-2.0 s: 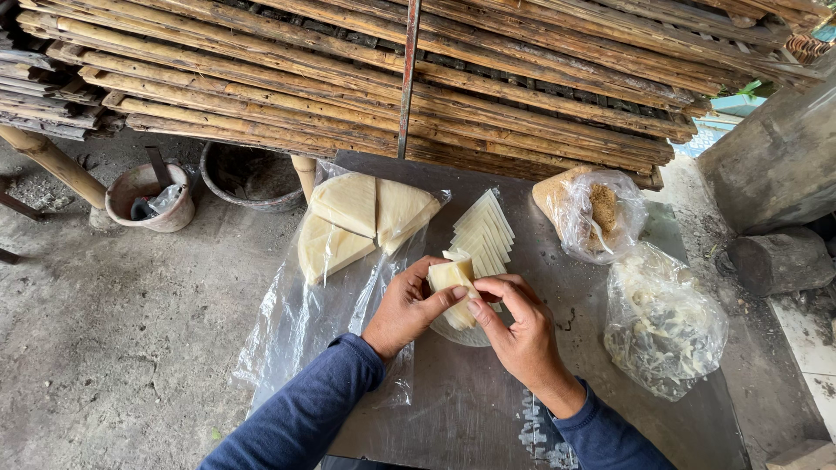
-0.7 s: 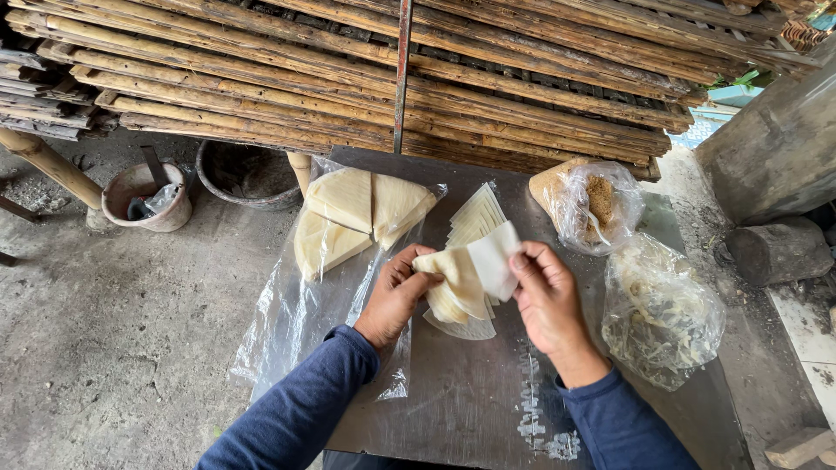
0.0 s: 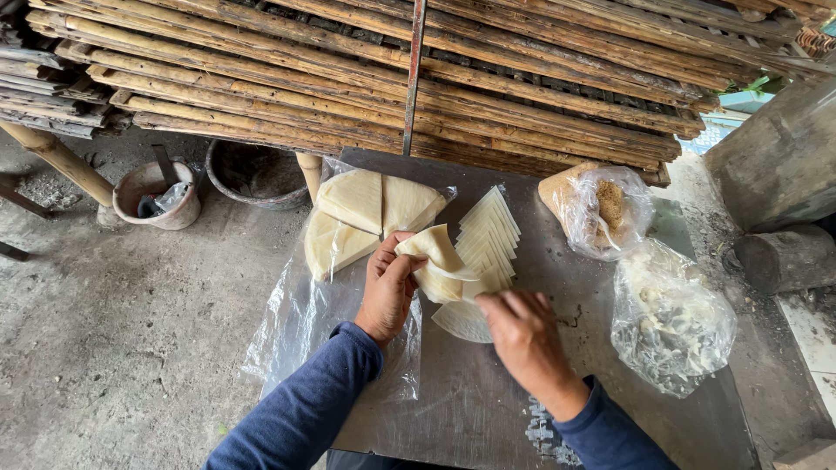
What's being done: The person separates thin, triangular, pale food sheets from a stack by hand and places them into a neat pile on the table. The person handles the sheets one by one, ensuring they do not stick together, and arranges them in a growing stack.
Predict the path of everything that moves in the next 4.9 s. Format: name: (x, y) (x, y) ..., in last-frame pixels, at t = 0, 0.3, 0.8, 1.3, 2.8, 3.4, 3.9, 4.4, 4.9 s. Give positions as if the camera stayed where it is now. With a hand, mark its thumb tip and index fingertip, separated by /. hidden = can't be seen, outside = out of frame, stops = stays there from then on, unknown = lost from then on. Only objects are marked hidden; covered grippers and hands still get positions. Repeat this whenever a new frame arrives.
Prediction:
small stack of pale triangular sheets: (436, 261) (436, 262) (434, 261) (434, 261) (460, 294) (442, 264) (424, 259) stops
thin pale triangular sheet: (481, 290) (468, 302) (461, 309) (461, 313) (460, 332) (460, 332) (460, 332) hidden hidden
thin pale triangular sheet: hidden hidden hidden hidden hidden (537, 257) (471, 293) (454, 314) (453, 320)
left hand: (419, 257)/(421, 242) (421, 258)/(422, 241) (415, 257)/(418, 239) (417, 257)/(419, 241) (476, 302)/(471, 282) (434, 250)/(432, 245) (421, 243)/(418, 237) (425, 247)/(422, 241) (428, 249)/(424, 242)
right hand: (485, 308)/(483, 298) (477, 328)/(468, 308) (464, 344)/(454, 326) (464, 349)/(453, 331) (480, 314)/(488, 305) (562, 258)/(559, 257) (479, 321)/(473, 306) (470, 346)/(461, 332) (467, 359)/(459, 344)

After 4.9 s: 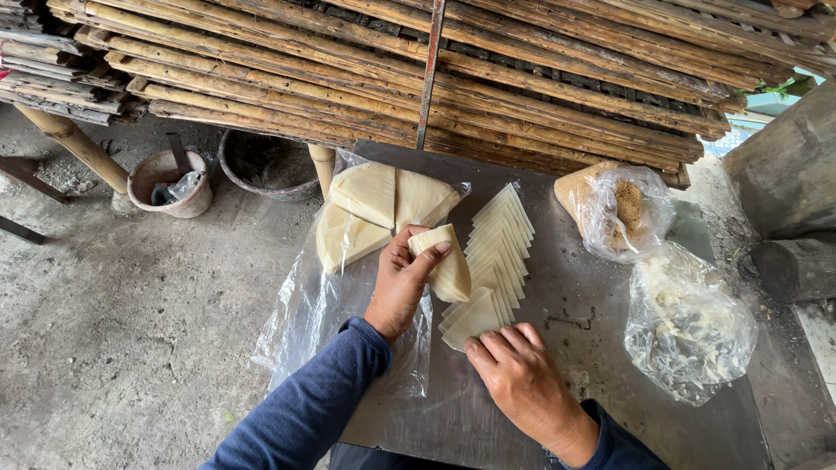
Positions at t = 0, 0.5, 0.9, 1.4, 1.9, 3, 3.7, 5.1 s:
small stack of pale triangular sheets: (444, 261) (447, 262) (449, 264) (491, 287) (486, 294) (451, 258) (452, 263) (495, 292)
thin pale triangular sheet: (474, 322) (475, 324) (475, 342) (475, 342) (475, 342) (475, 342) hidden hidden
thin pale triangular sheet: hidden hidden hidden hidden (499, 305) (498, 297) (475, 333) (476, 355)
left hand: (444, 246)/(440, 239) (445, 247)/(441, 241) (450, 249)/(447, 242) (488, 297)/(497, 275) (490, 300)/(492, 280) (448, 246)/(444, 233) (453, 252)/(449, 241) (494, 310)/(500, 279)
right hand: (482, 360)/(474, 345) (478, 360)/(472, 347) (471, 370)/(473, 344) (496, 318)/(513, 285) (499, 317)/(511, 295) (509, 318)/(505, 308) (477, 374)/(467, 352) (508, 319)/(522, 293)

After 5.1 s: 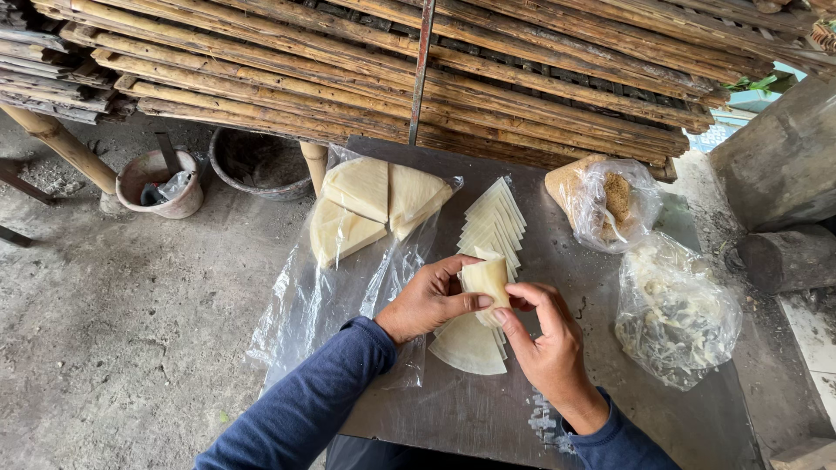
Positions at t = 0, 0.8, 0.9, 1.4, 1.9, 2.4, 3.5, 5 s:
small stack of pale triangular sheets: (486, 285) (481, 291) (482, 291) (473, 274) (441, 253) (442, 255) (460, 267) (480, 288)
thin pale triangular sheet: hidden (494, 291) (496, 293) (536, 273) (484, 300) (460, 334) (463, 353) (463, 353)
left hand: (485, 302)/(490, 272) (484, 298)/(489, 280) (485, 300)/(489, 281) (467, 263)/(468, 254) (439, 240)/(436, 229) (441, 242)/(437, 232) (460, 258)/(461, 250) (483, 290)/(486, 273)
right hand: (499, 310)/(512, 285) (508, 307)/(507, 297) (509, 306)/(510, 298) (566, 277)/(562, 265) (492, 318)/(488, 307) (465, 366)/(459, 350) (490, 323)/(489, 306) (508, 302)/(506, 293)

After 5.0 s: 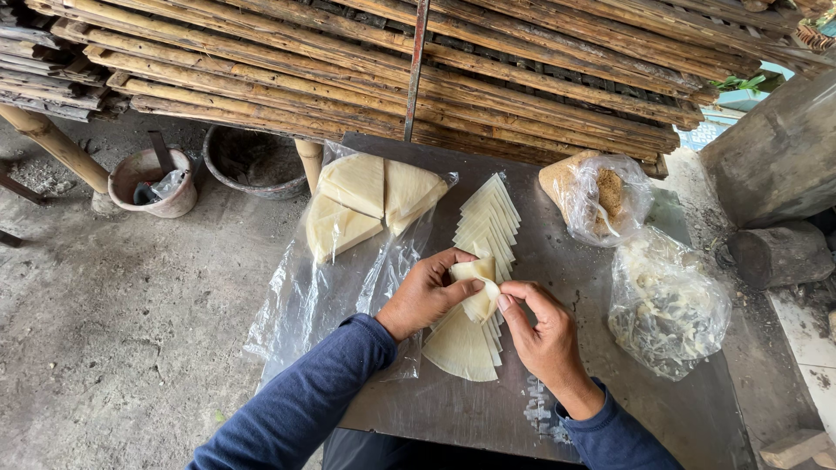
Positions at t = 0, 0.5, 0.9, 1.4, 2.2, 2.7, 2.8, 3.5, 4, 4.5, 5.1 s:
small stack of pale triangular sheets: (477, 285) (481, 282) (476, 288) (449, 241) (449, 245) (452, 248) (451, 248) (468, 276) (466, 273) (463, 276) (473, 278)
thin pale triangular sheet: (490, 292) (493, 299) (510, 288) (551, 272) (458, 346) (456, 347) (457, 360) stops
thin pale triangular sheet: hidden hidden hidden hidden hidden hidden hidden (472, 286) (593, 221) (556, 243) (548, 250)
left hand: (480, 287)/(482, 269) (480, 296)/(484, 274) (475, 289)/(483, 269) (433, 241)/(435, 219) (439, 242)/(439, 224) (442, 243)/(443, 226) (445, 245)/(445, 229) (479, 280)/(476, 263) (473, 268)/(469, 260) (472, 271)/(468, 264) (474, 274)/(477, 262)
right hand: (504, 298)/(503, 290) (506, 297)/(502, 293) (528, 286)/(518, 288) (575, 266)/(573, 257) (456, 391)/(451, 367) (454, 397)/(446, 367) (456, 390)/(449, 360) (475, 295)/(488, 272) (617, 221)/(620, 216) (544, 265)/(539, 255) (531, 274)/(533, 253)

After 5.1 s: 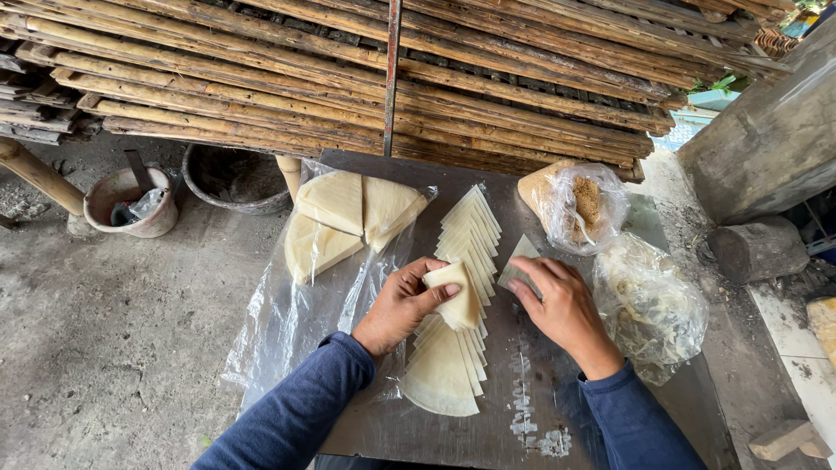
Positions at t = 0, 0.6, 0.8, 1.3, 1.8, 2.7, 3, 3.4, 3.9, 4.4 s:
small stack of pale triangular sheets: (453, 292) (460, 289) (460, 290) (461, 290) (462, 295) (460, 293) (444, 277) stops
thin pale triangular sheet: (520, 266) (541, 270) (541, 270) (541, 270) (541, 270) (541, 270) (541, 270) (541, 270) hidden hidden
thin pale triangular sheet: hidden hidden hidden hidden (492, 304) (520, 286) (599, 243) (544, 259) (521, 271) (530, 273)
left hand: (454, 288)/(458, 276) (459, 305)/(466, 276) (460, 305)/(464, 277) (464, 310)/(467, 282) (465, 311)/(469, 284) (459, 305)/(463, 283) (442, 284)/(446, 262) (437, 281)/(442, 259) (438, 283)/(443, 262) (442, 286)/(446, 266)
right hand: (511, 285)/(513, 263) (473, 319)/(483, 296) (475, 319)/(482, 304) (474, 326)/(484, 322) (487, 313)/(488, 308) (507, 290)/(506, 280) (606, 244)/(607, 235) (529, 279)/(522, 269) (529, 289)/(520, 280) (525, 295)/(518, 288)

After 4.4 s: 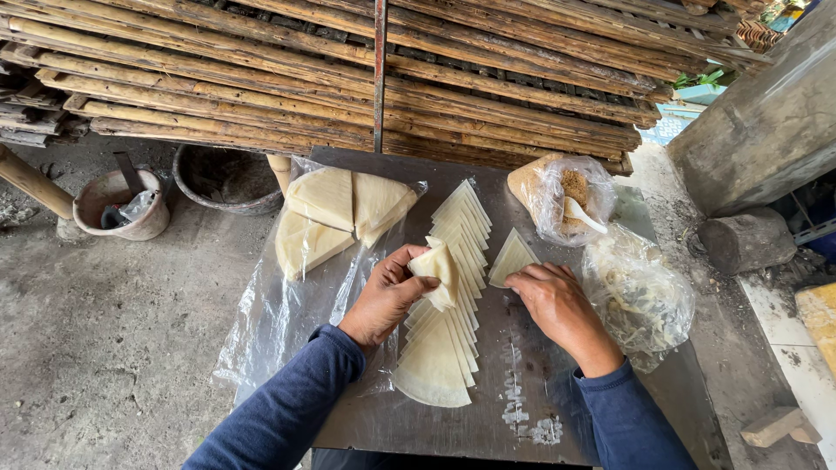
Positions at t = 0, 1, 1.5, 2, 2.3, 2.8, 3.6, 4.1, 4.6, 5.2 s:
small stack of pale triangular sheets: (436, 272) (438, 273) (438, 274) (447, 286) (450, 289) (453, 281) (448, 289) stops
thin pale triangular sheet: hidden hidden hidden hidden (468, 294) (528, 262) (517, 285) (517, 271) stops
left hand: (434, 281)/(438, 261) (436, 282)/(439, 262) (436, 283)/(440, 262) (456, 304)/(455, 280) (457, 305)/(456, 280) (448, 289)/(448, 276) stops
right hand: (517, 289)/(510, 283) (560, 277)/(551, 264) (544, 273)/(538, 261) (462, 315)/(471, 295) (476, 309)/(477, 303) (558, 254)/(554, 245) (537, 270)/(534, 259) (537, 265)/(531, 252) (524, 290)/(515, 279) (518, 301)/(509, 287)

